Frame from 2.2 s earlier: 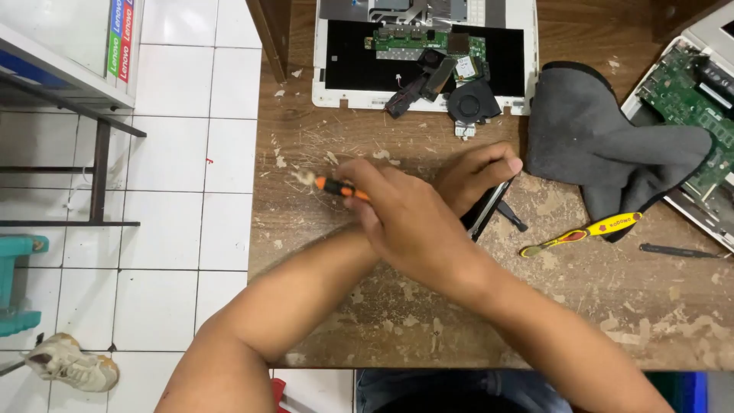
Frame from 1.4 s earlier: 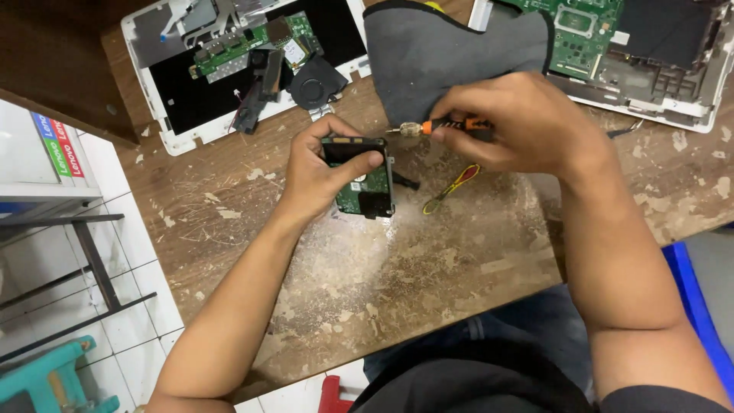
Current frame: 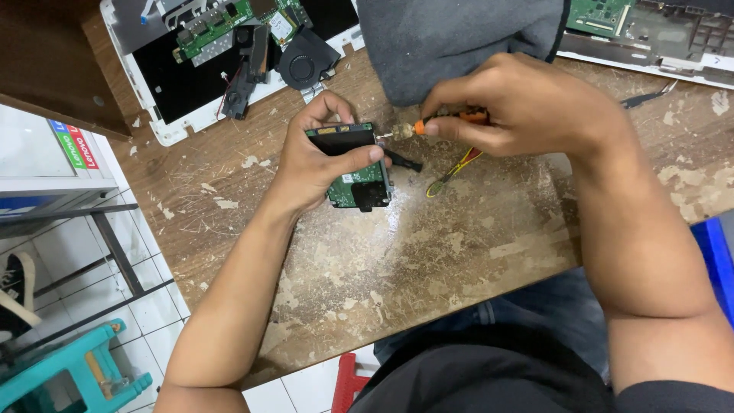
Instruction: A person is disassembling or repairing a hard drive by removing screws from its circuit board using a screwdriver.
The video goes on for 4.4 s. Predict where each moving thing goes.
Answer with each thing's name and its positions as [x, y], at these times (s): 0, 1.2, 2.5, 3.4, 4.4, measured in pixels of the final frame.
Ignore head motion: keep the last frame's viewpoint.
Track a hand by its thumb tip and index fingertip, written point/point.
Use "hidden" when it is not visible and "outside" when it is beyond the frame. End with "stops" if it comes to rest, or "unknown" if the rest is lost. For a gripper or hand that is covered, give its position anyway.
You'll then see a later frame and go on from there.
orange and black screwdriver: [431, 125] [424, 132] [416, 129] stops
hard drive with green circuit board: [353, 168] [347, 172] [338, 172] stops
right hand: [430, 132]/[425, 129] [415, 148]/[405, 135] [404, 146]/[424, 126] stops

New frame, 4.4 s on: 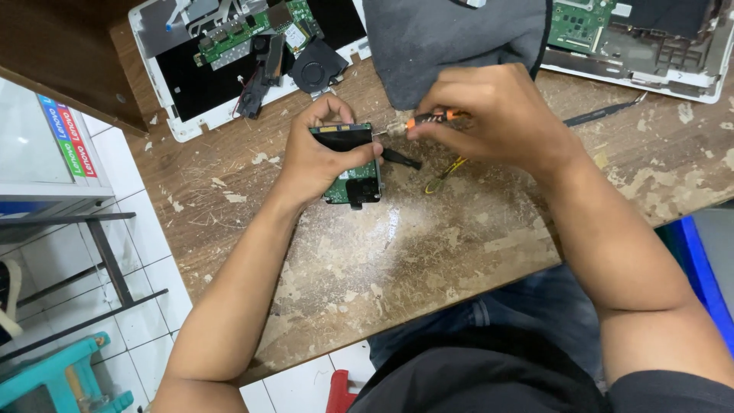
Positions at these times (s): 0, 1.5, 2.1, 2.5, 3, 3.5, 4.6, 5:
right hand: [407, 138]/[423, 119] [412, 139]/[424, 123] [413, 135]/[427, 142] [412, 143]/[427, 123] [411, 136]/[437, 137] [409, 134]/[432, 138] [410, 148]/[434, 125] [412, 143]/[432, 129]

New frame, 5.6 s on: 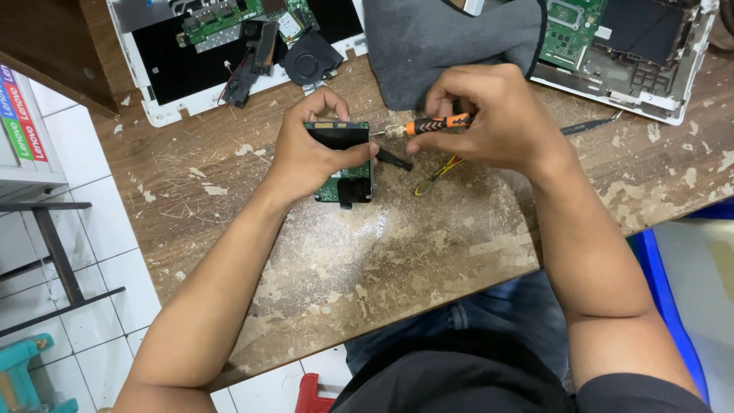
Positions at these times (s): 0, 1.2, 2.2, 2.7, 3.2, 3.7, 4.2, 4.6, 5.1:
right hand: [407, 154]/[435, 121] [407, 146]/[427, 120] [412, 139]/[421, 131] [410, 140]/[431, 128] [411, 142]/[426, 127] [409, 145]/[427, 122] [409, 150]/[432, 121] [410, 140]/[427, 127] [410, 141]/[426, 128]

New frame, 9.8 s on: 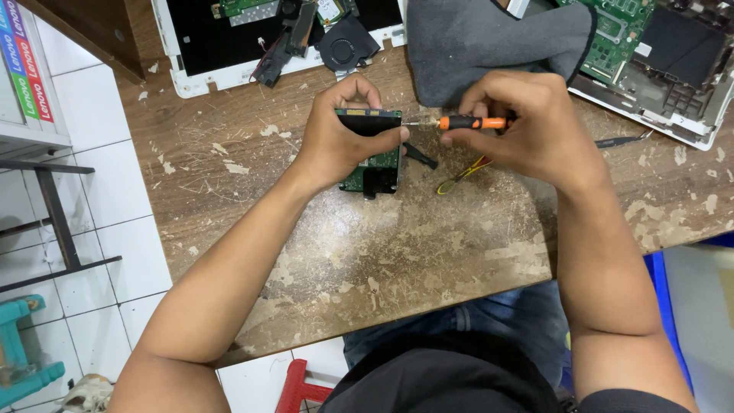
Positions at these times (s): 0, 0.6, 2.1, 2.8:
left hand: [406, 135]/[379, 116] [406, 135]/[378, 116] [406, 135]/[380, 115] [408, 134]/[394, 117]
right hand: [442, 141]/[465, 123] [440, 145]/[458, 120] [438, 149]/[461, 123] [441, 138]/[449, 119]

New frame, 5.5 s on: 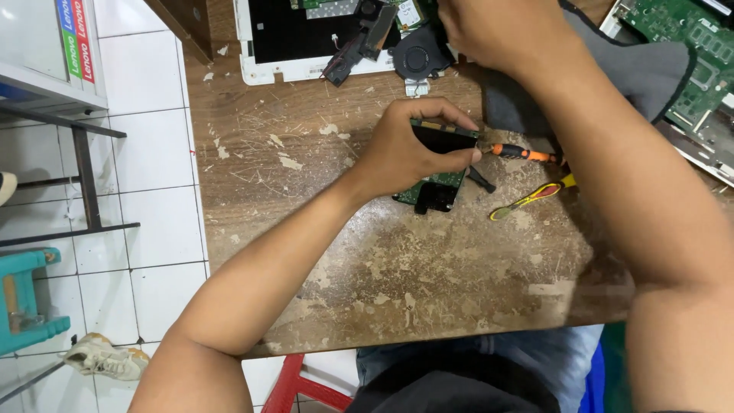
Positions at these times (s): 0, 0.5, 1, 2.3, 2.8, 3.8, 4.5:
orange and black screwdriver: [514, 151] [515, 148] [520, 149] [535, 146] [538, 145] [541, 145] [547, 137]

